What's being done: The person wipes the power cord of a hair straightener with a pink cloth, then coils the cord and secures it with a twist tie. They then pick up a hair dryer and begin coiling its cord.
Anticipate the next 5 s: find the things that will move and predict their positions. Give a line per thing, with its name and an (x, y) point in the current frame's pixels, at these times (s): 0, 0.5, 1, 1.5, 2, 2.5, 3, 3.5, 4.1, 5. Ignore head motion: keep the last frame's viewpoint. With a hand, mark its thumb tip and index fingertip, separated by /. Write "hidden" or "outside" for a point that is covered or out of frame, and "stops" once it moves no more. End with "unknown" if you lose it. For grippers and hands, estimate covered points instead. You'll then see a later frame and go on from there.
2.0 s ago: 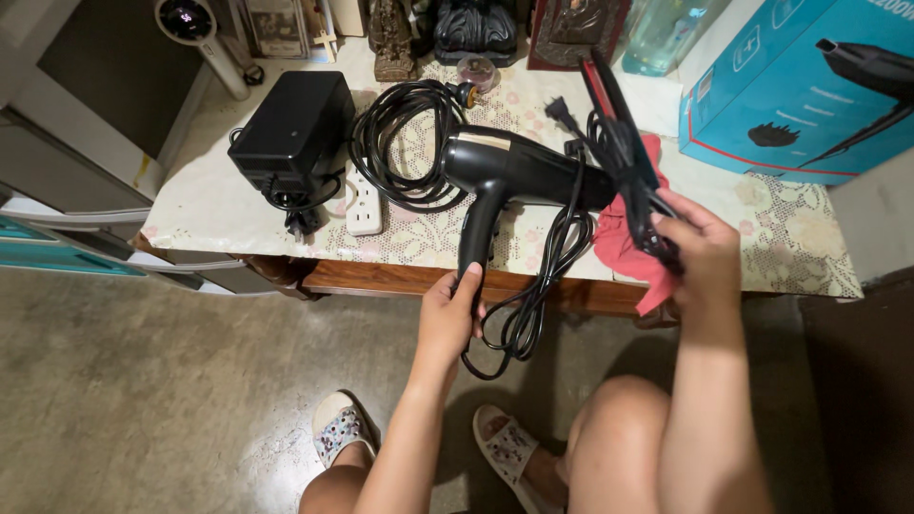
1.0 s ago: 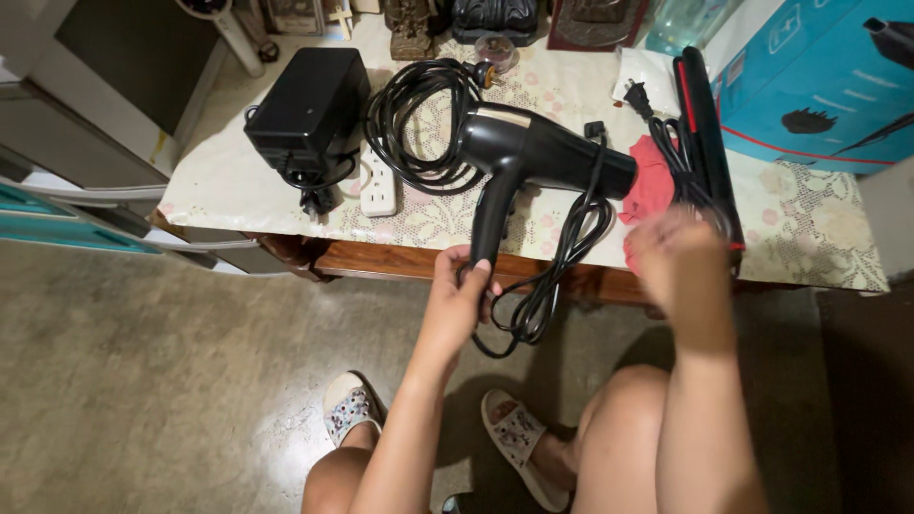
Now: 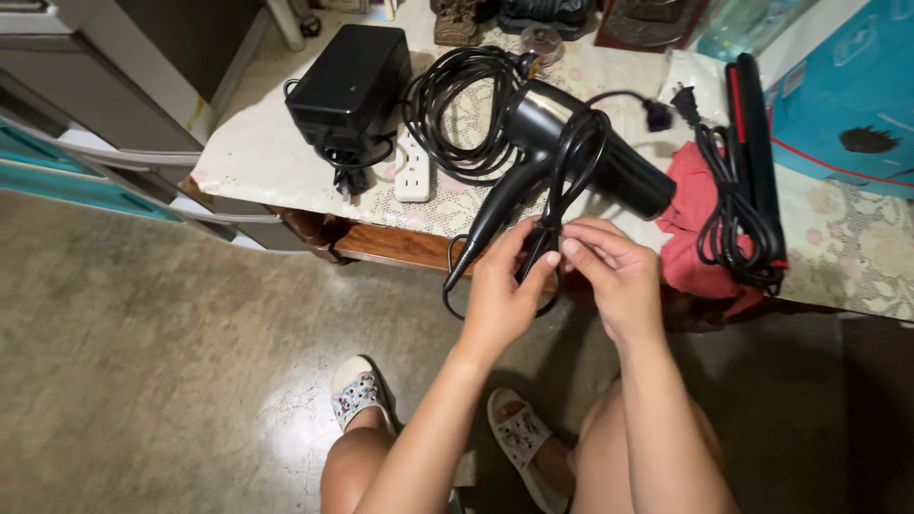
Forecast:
black hair dryer cord: (548, 228) (536, 238) (526, 243) (506, 244) (496, 246) (509, 250) stops
thin black twist tie: (548, 228) (531, 244) (519, 246) (508, 248) (497, 250) (505, 253) (503, 251) (507, 258) (507, 259) (500, 266)
left hand: (554, 258)/(538, 220) (523, 260)/(517, 231) (519, 261)/(511, 256) (510, 254)/(489, 256) (485, 262)/(477, 247) (489, 262)/(491, 244) (489, 262)/(486, 246) (488, 263)/(494, 249) (491, 268)/(492, 256) (485, 268)/(485, 292)
right hand: (568, 249)/(565, 231) (547, 248)/(540, 227) (536, 253)/(532, 234) (517, 262)/(528, 230) (500, 261)/(516, 223) (513, 259)/(524, 221) (508, 263)/(519, 224) (522, 266)/(521, 233) stops

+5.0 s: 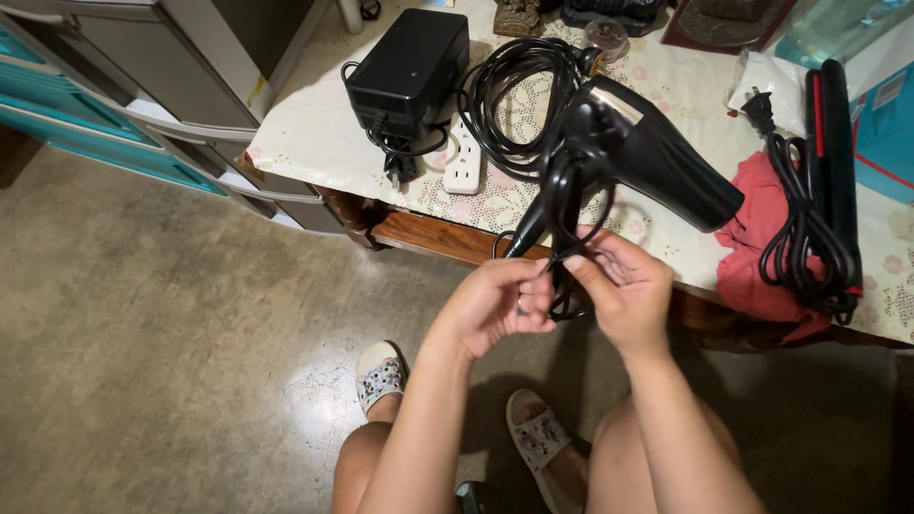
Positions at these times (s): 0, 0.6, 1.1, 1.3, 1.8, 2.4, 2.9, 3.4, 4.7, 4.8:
black hair dryer cord: (561, 250) (560, 243) (563, 243) (561, 242) (531, 244) (548, 253) (566, 258) (578, 257) (562, 258) (560, 257)
thin black twist tie: (553, 261) (556, 248) (559, 250) (550, 250) (528, 250) (542, 259) hidden hidden hidden hidden
left hand: (538, 262)/(536, 286) (546, 250)/(537, 259) (549, 261)/(541, 252) (544, 267)/(553, 245) (512, 247)/(496, 228) (530, 264)/(535, 234) (558, 269)/(553, 224) (574, 277)/(573, 230) (559, 260)/(573, 260) (557, 260)/(573, 258)
right hand: (575, 260)/(581, 229) (566, 255)/(572, 225) (572, 250)/(578, 218) (569, 255)/(575, 223) (551, 254)/(556, 229) (559, 257)/(569, 221) (576, 258)/(576, 254) (585, 253)/(587, 253) (587, 263)/(564, 246) (582, 266)/(558, 247)

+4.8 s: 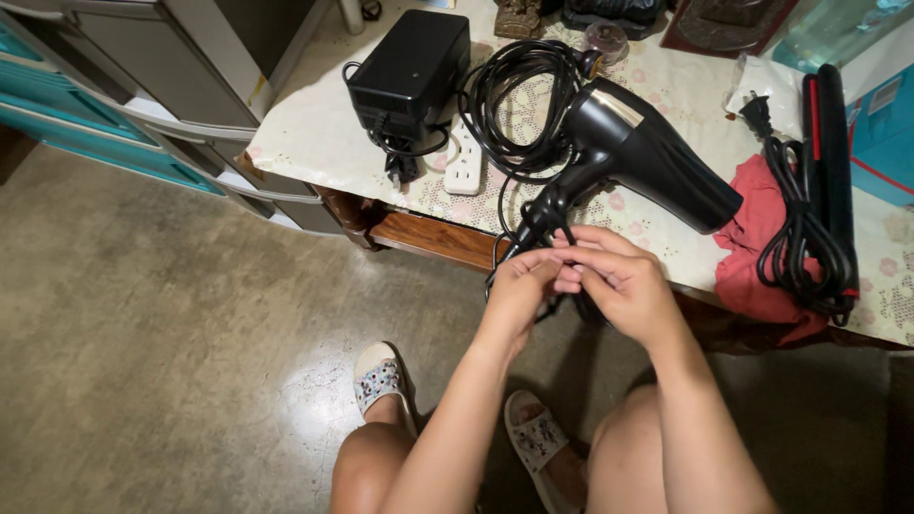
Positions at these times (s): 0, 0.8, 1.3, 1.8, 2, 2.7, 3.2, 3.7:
black hair dryer cord: (560, 257) (562, 255) (561, 258) (604, 276) (611, 267) (553, 270) (574, 278) (550, 278)
thin black twist tie: hidden (592, 243) hidden hidden hidden (601, 232) (637, 221) (624, 225)
left hand: (556, 260)/(572, 258) (553, 245)/(561, 235) (552, 245)/(561, 235) (581, 238)/(555, 227) (625, 268)/(593, 222) (589, 263)/(599, 245) (593, 265)/(594, 259) (580, 261)/(573, 260)
right hand: (582, 266)/(559, 247) (629, 237)/(622, 224) (575, 266)/(573, 270) (663, 242)/(660, 241) (687, 217)/(683, 222) (605, 241)/(602, 235) (634, 223)/(625, 225) (649, 204)/(651, 218)

